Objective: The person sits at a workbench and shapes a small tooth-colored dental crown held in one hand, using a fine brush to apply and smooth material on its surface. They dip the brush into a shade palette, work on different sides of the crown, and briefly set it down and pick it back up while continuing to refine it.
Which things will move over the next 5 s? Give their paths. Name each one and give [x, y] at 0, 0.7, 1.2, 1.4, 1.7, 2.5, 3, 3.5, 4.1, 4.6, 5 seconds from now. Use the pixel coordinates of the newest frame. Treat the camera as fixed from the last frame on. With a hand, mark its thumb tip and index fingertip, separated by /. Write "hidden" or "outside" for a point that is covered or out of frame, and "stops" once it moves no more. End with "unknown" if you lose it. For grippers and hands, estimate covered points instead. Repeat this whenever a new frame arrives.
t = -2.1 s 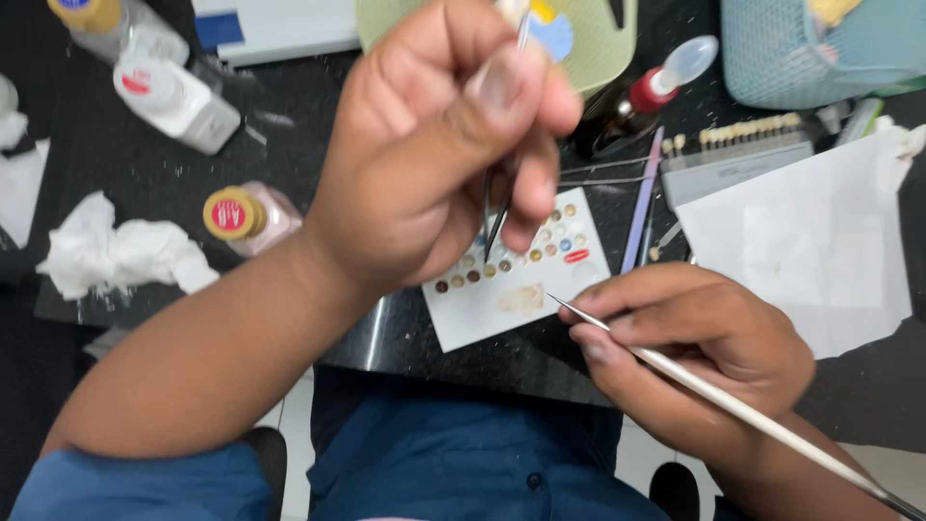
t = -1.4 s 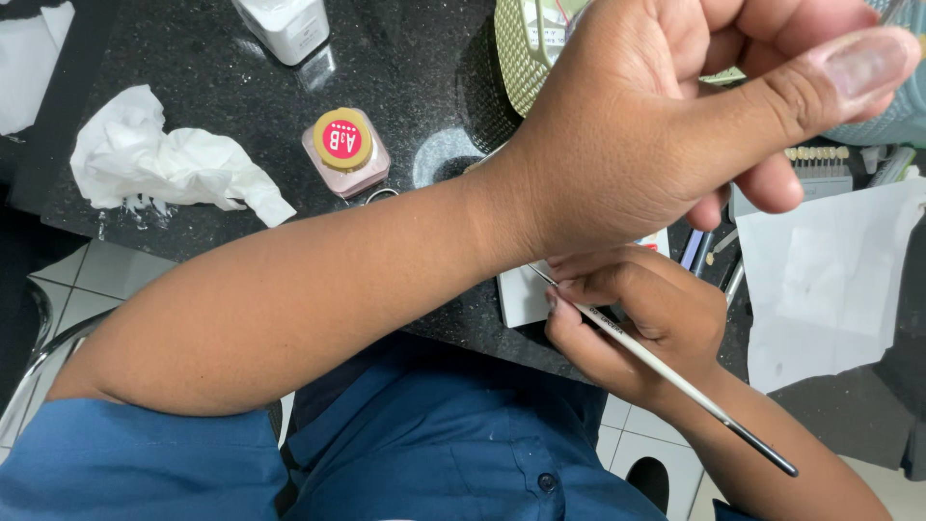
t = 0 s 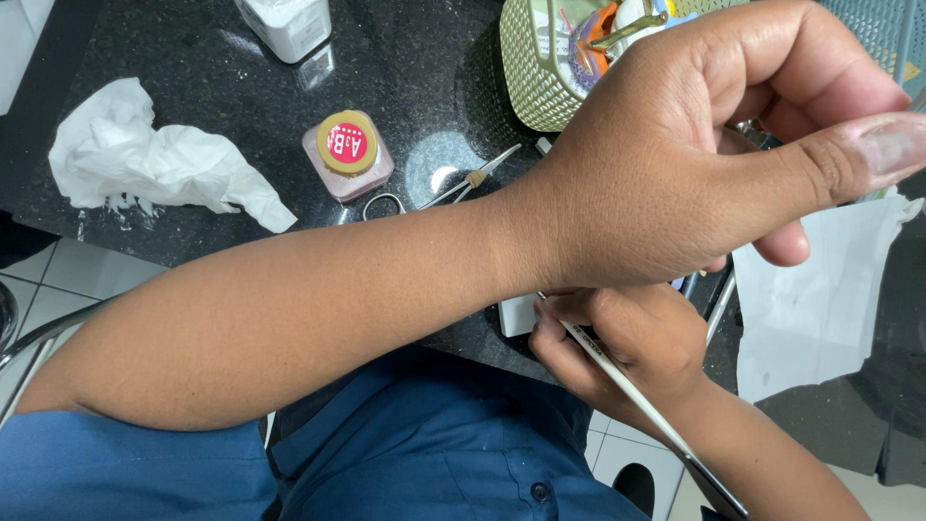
fine white-handled brush: [645, 407] [739, 436] outside outside outside [901, 495] [905, 498] [899, 498] [896, 501] [873, 498] [884, 492]
small tooth-colored dental crown: hidden outside [781, 293] [756, 329] [722, 295] [708, 319] [707, 328] stops
left hand: [901, 152]/[847, 160] [897, 150]/[817, 163] [771, 303]/[754, 288] [741, 339]/[730, 327] [717, 315]/[704, 310] [707, 341]/[682, 327] [706, 350]/[678, 334] stops
right hand: [540, 317]/[554, 308] [632, 354]/[668, 352] [851, 401]/outside [838, 388]/[919, 385] [805, 400]/[888, 390] [755, 420]/[867, 401] [753, 421]/[877, 397] [748, 425]/[868, 399] [752, 432]/[863, 402] [739, 431]/[842, 403] [753, 423]/[860, 403]

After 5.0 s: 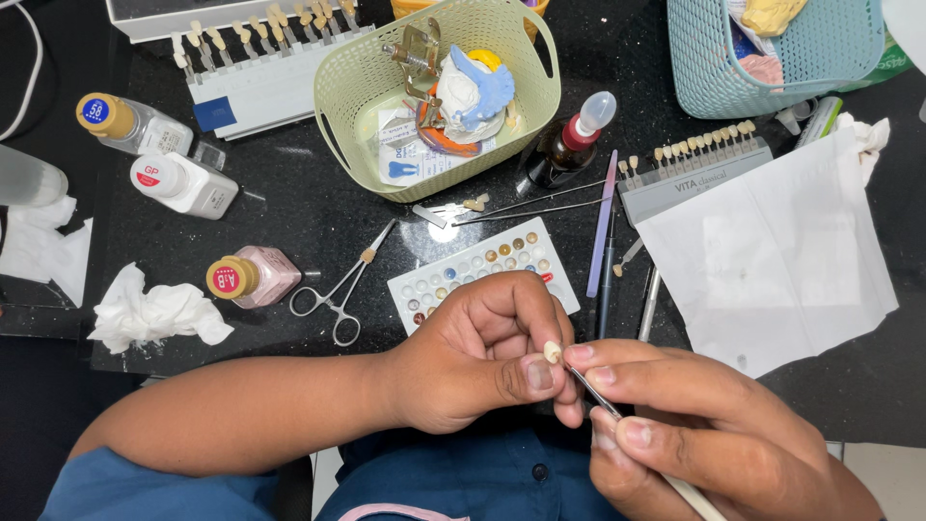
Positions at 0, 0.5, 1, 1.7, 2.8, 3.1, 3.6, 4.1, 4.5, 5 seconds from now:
fine white-handled brush: [683, 489] [695, 485] [694, 490] [689, 489] [686, 486] [693, 488] [702, 487] [701, 487] [699, 485] [692, 486]
small tooth-colored dental crown: [551, 352] [557, 330] [559, 339] [559, 345] [559, 342] [559, 342] [559, 348] stops
left hand: [543, 374]/[534, 361] [541, 350]/[536, 353] [542, 359]/[535, 358] [542, 363]/[534, 360] [542, 361]/[535, 358] [543, 360]/[537, 361] [542, 366]/[538, 362] stops
right hand: [594, 431]/[626, 406] [607, 434]/[645, 410] [599, 433]/[637, 404] [595, 428]/[631, 401] [597, 426]/[633, 400] [598, 433]/[639, 408] [608, 431]/[650, 407] stops

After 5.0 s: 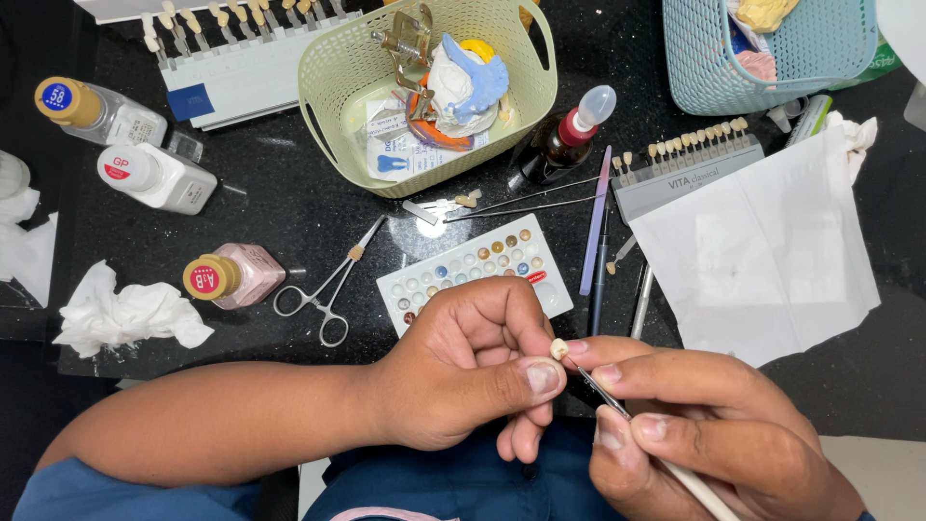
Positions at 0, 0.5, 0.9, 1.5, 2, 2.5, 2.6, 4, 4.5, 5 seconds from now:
fine white-handled brush: [696, 486] [683, 492] [681, 493] [681, 490] [698, 487] [548, 408] [532, 408] [576, 387] [749, 458] [712, 471]
small tooth-colored dental crown: [558, 349] [559, 348] [560, 351] [556, 347] [554, 334] hidden hidden [462, 118] [546, 303] [550, 339]
metal tweezers: hidden hidden hidden hidden hidden [405, 261] [409, 250] [442, 265] hidden hidden
left hand: [540, 368]/[534, 360] [544, 371]/[537, 363] [542, 372]/[536, 363] [540, 369]/[534, 361] [542, 352]/[532, 346] [394, 141]/[405, 178] [414, 133]/[427, 189] [445, 179]/[479, 188] [533, 326]/[524, 313] [535, 359]/[527, 347]
right hand: [598, 418]/[648, 402] [584, 424]/[625, 408] [583, 430]/[624, 413] [583, 421]/[622, 409] [594, 427]/[640, 406] [455, 360]/[461, 349] [447, 361]/[452, 353] [470, 344]/[478, 335] [638, 382]/[689, 370] [616, 418]/[656, 392]

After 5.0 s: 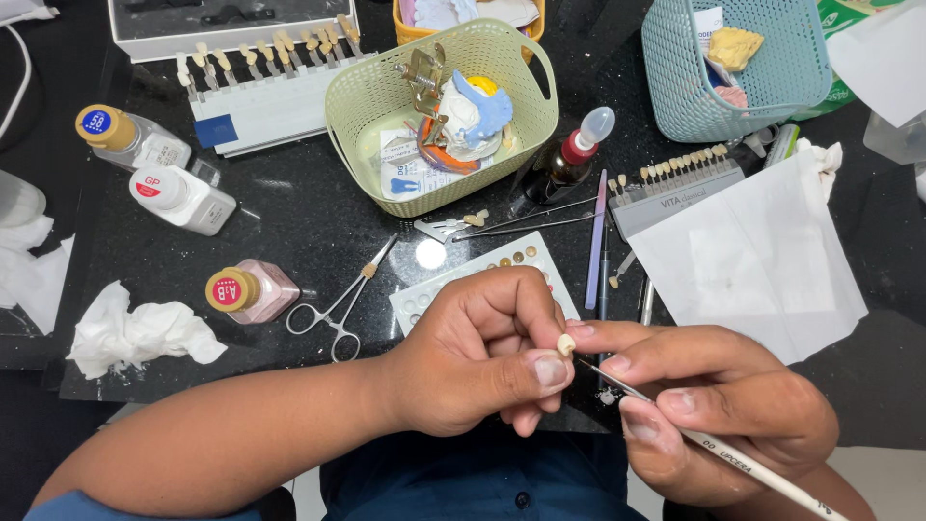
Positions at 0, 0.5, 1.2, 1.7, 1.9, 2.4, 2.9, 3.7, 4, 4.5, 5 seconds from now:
left hand: [552, 362]/[543, 353] [553, 361]/[540, 353] [553, 363]/[540, 356] [555, 363]/[541, 355] [552, 365]/[543, 358] [555, 363]/[543, 356] [555, 363]/[542, 355] [558, 364]/[545, 356] [557, 362]/[544, 355] [555, 341]/[550, 351] [552, 348]/[544, 343]
right hand: [634, 414]/[672, 380] [632, 414]/[662, 384] [629, 412]/[656, 389] [626, 416]/[656, 389] [625, 419]/[656, 392] [626, 418]/[659, 395] [622, 417]/[653, 391] [626, 416]/[658, 393] [626, 414]/[656, 387] [644, 402]/[676, 373] [631, 412]/[666, 392]

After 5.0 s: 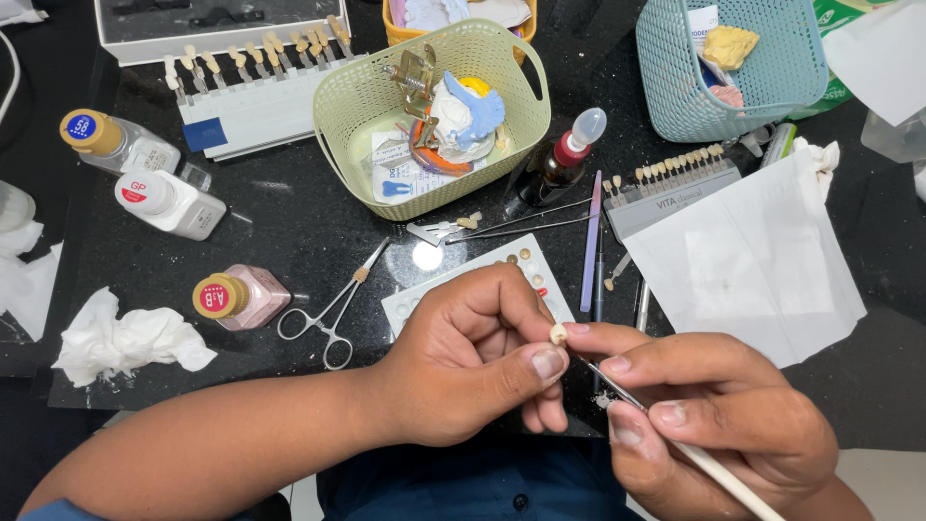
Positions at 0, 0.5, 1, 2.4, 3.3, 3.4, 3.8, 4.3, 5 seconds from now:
fine white-handled brush: [709, 465] [701, 465] [698, 467] [697, 468] [697, 469] [697, 469] [698, 468] [698, 467] [694, 450]
right hand: [626, 419]/[660, 400] [614, 425]/[651, 400] [607, 424]/[645, 399] [603, 423]/[637, 398] [605, 431]/[640, 404] [604, 430]/[638, 403] [604, 433]/[645, 401] [604, 429]/[637, 403] [608, 404]/[639, 379]

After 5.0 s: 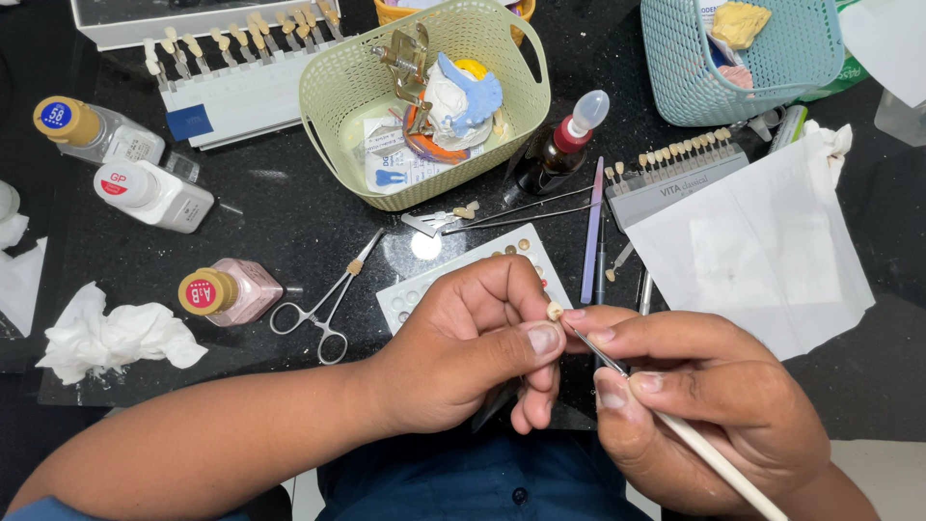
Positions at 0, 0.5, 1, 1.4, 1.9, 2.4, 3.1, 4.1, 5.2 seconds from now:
fine white-handled brush: [700, 446] [694, 449] [693, 448] [716, 442] [700, 447] [702, 448] [701, 448] [918, 347] [747, 356]
metal tweezers: [506, 388] [505, 391] [503, 394] [507, 387] [508, 387] [507, 390] [506, 393] [446, 279] [362, 366]
right hand: [611, 398]/[644, 373] [601, 400]/[646, 373] [601, 403]/[645, 376] [623, 392]/[659, 371] [607, 401]/[641, 373] [607, 400]/[650, 375] [607, 401]/[650, 373] [822, 218]/[844, 220] [674, 310]/[688, 296]

